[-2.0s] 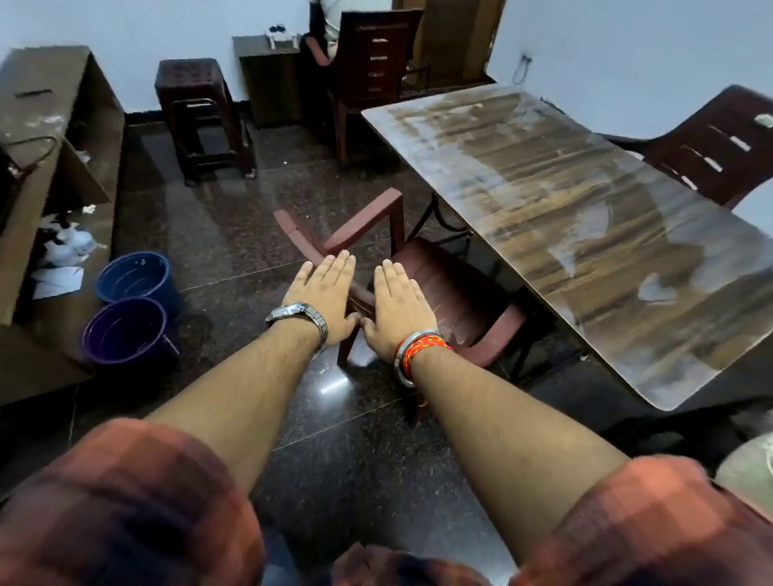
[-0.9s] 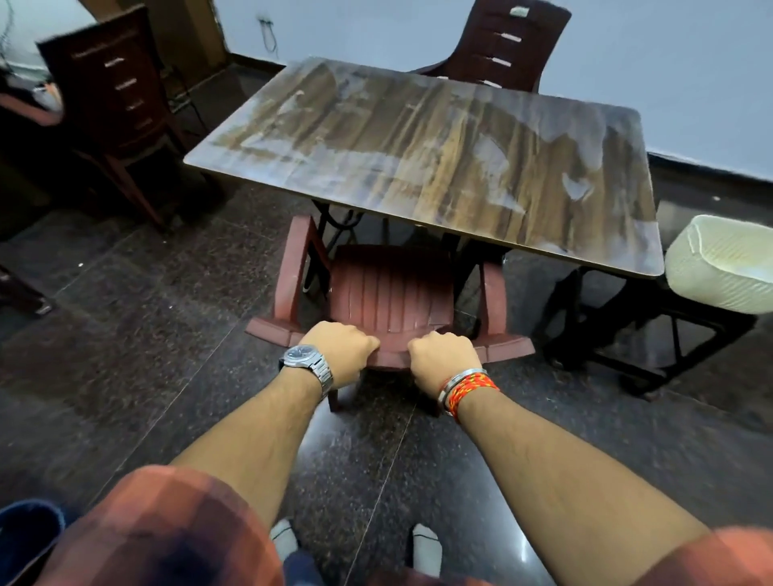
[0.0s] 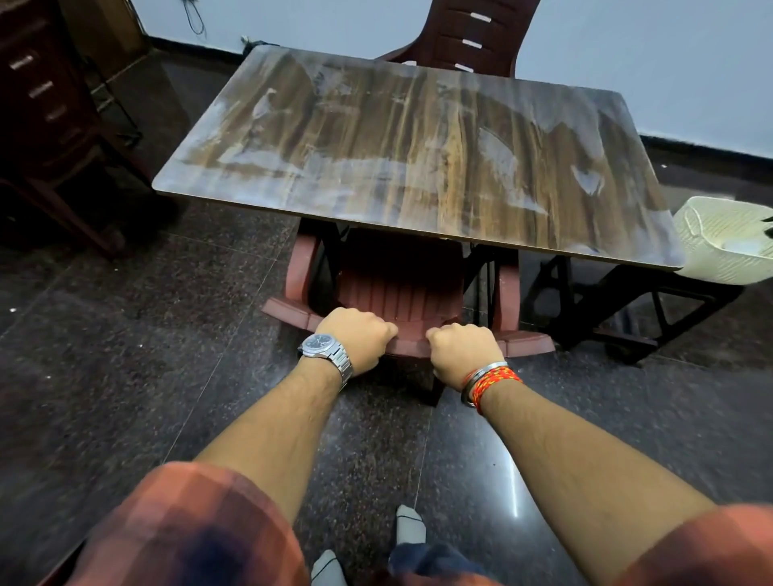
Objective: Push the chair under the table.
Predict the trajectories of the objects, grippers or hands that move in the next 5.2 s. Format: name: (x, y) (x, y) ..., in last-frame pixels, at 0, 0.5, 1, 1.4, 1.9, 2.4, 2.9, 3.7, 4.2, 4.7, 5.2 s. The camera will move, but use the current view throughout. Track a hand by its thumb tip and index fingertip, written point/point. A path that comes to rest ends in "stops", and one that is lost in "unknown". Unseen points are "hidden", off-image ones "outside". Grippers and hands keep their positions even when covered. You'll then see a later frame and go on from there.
maroon plastic armchair: (405, 302) (404, 297) (439, 163) stops
left hand: (374, 339)/(386, 332) (438, 382)/(440, 318) (701, 331)/(686, 272) outside outside outside outside outside outside outside outside
right hand: (436, 346)/(436, 339) (433, 384)/(445, 322) (709, 335)/(738, 299) outside outside outside outside outside outside outside outside

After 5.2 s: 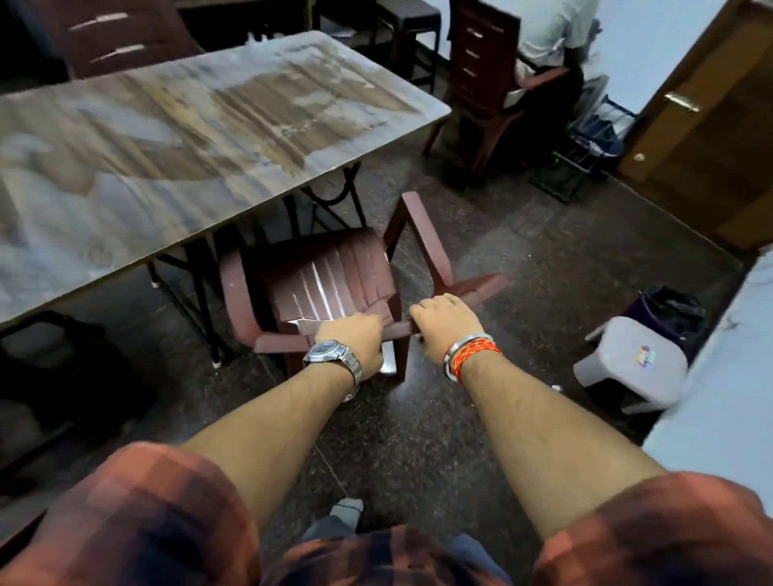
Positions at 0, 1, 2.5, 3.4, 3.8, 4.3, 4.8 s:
maroon plastic armchair with white sticker: (344, 296) (361, 299) (346, 244) (353, 239) (321, 316) stops
left hand: (370, 341)/(370, 329) (419, 341)/(414, 338) (397, 251)/(392, 248) (419, 249)/(396, 236) (416, 219)/(368, 206) (233, 267)/(180, 244) outside
right hand: (426, 335)/(415, 321) (462, 305)/(452, 306) (428, 223)/(421, 225) (436, 235)/(407, 217) (400, 207)/(375, 188) (244, 262)/(213, 223) (17, 290)/outside

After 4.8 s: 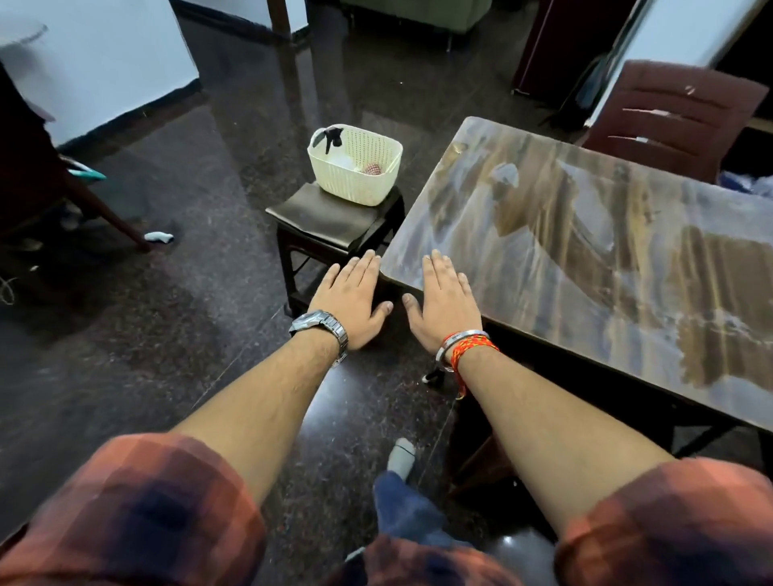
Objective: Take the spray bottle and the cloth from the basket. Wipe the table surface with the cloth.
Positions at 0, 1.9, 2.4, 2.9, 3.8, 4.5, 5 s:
white spray bottle with black nozzle: (336, 152) (340, 150) (341, 139) (357, 133) (455, 209) (441, 193) (449, 171)
red and white checkered cloth: (372, 169) (359, 151) (357, 141) (392, 76) (553, 173) (503, 163) (493, 125)
left hand: (388, 297)/(373, 251) (341, 159)/(342, 144) (358, 135)/(344, 139) (385, 100)/(380, 108) (502, 174)/(493, 178) (475, 147)/(468, 154) (474, 125)/(468, 131)
right hand: (409, 293)/(430, 255) (364, 187)/(378, 182) (362, 164)/(370, 170) (413, 113)/(415, 113) (553, 206)/(562, 206) (470, 196)/(478, 190) (461, 153)/(458, 152)

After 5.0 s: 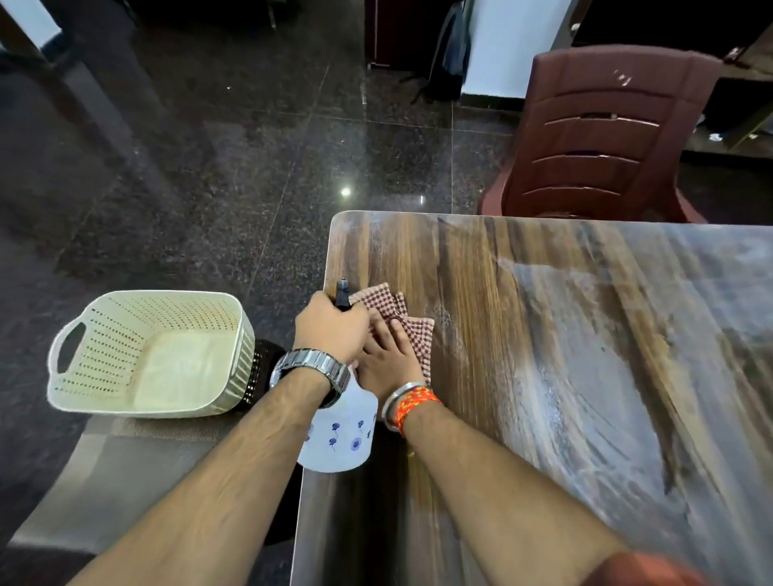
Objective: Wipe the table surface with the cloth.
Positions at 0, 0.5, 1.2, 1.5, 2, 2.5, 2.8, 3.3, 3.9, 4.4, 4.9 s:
white spray bottle with black nozzle: (339, 417) (335, 331) (367, 347) (369, 388) (353, 521) outside outside outside outside outside outside
red and white checkered cloth: (395, 324) (372, 225) (511, 259) (449, 320) (421, 420) (398, 560) outside outside (365, 511) (416, 469) outside
left hand: (352, 301)/(345, 304) (347, 230)/(339, 242) (384, 258)/(378, 264) (389, 286)/(379, 287) (381, 383)/(367, 382) (316, 571)/(308, 570) outside outside (298, 546)/(287, 548) (375, 486)/(371, 493) outside
right hand: (349, 360)/(340, 322) (335, 240)/(335, 214) (468, 260)/(479, 236) (418, 350)/(408, 319) (364, 478)/(354, 425) outside/(332, 550) outside outside (300, 552)/(305, 490) (350, 507)/(365, 446) outside

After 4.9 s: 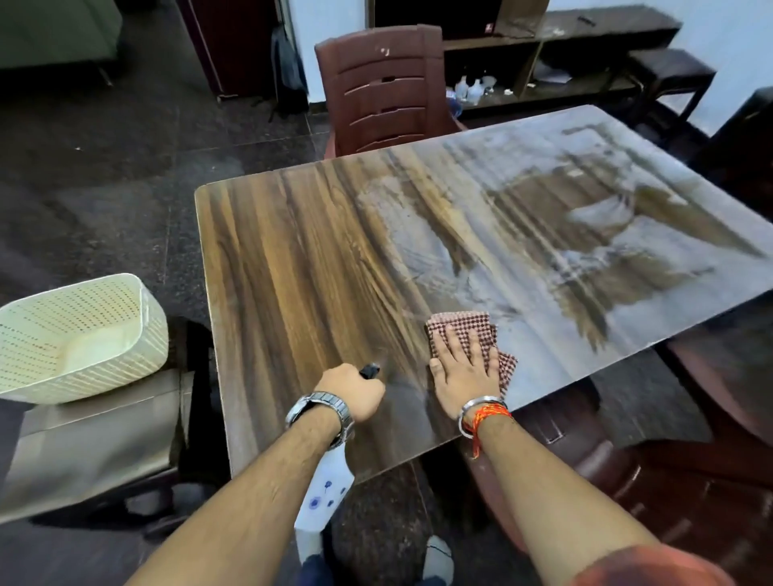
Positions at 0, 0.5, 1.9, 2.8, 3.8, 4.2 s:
white spray bottle with black nozzle: (326, 477) (284, 551) (310, 400) (317, 276) (324, 228) (328, 252)
red and white checkered cloth: (469, 348) (345, 421) (375, 307) (382, 212) (357, 159) (366, 190)
left hand: (373, 384)/(364, 392) (310, 414)/(302, 426) (336, 307)/(334, 317) (336, 213)/(333, 222) (335, 171)/(332, 185) (339, 192)/(337, 204)
right hand: (437, 359)/(438, 329) (307, 485)/(291, 455) (356, 342)/(341, 324) (368, 235)/(359, 216) (339, 177)/(331, 160) (353, 214)/(342, 200)

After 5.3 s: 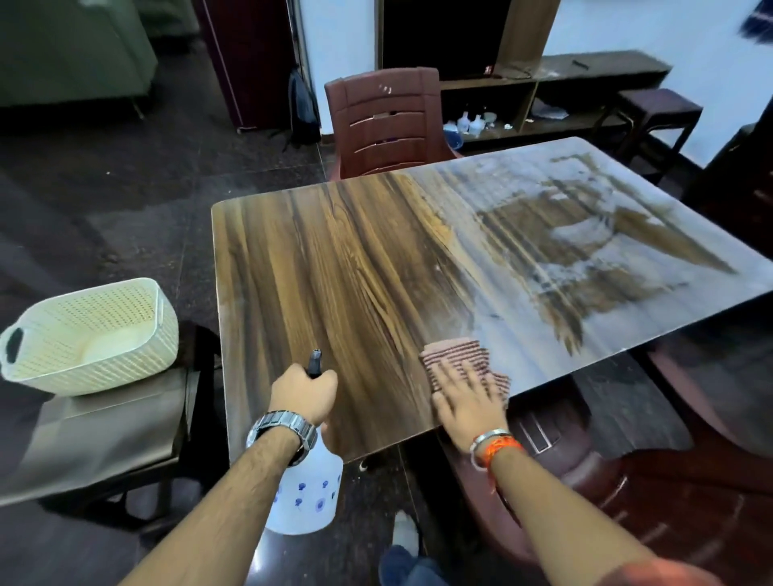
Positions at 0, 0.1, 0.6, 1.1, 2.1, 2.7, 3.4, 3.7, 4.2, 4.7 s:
white spray bottle with black nozzle: (306, 477) (304, 495) (449, 532) (768, 550) outside outside outside outside outside (751, 295)
red and white checkered cloth: (465, 369) (483, 375) (547, 406) outside outside (759, 228) (705, 244) (699, 249) (649, 238) (594, 236)
left hand: (327, 375)/(324, 386) (323, 388)/(322, 399) (469, 409)/(458, 415) (772, 421)/(770, 435) outside/(769, 298) outside/(769, 269) (725, 249)/(714, 264) (747, 265)/(753, 279) (716, 283)/(728, 287) (699, 289)/(704, 293)
right hand: (437, 395)/(434, 366) (458, 389)/(455, 363) (560, 421)/(538, 394) outside outside outside/(756, 220) (719, 268)/(683, 257) (720, 269)/(677, 261) (667, 258)/(631, 252) (615, 258)/(583, 254)

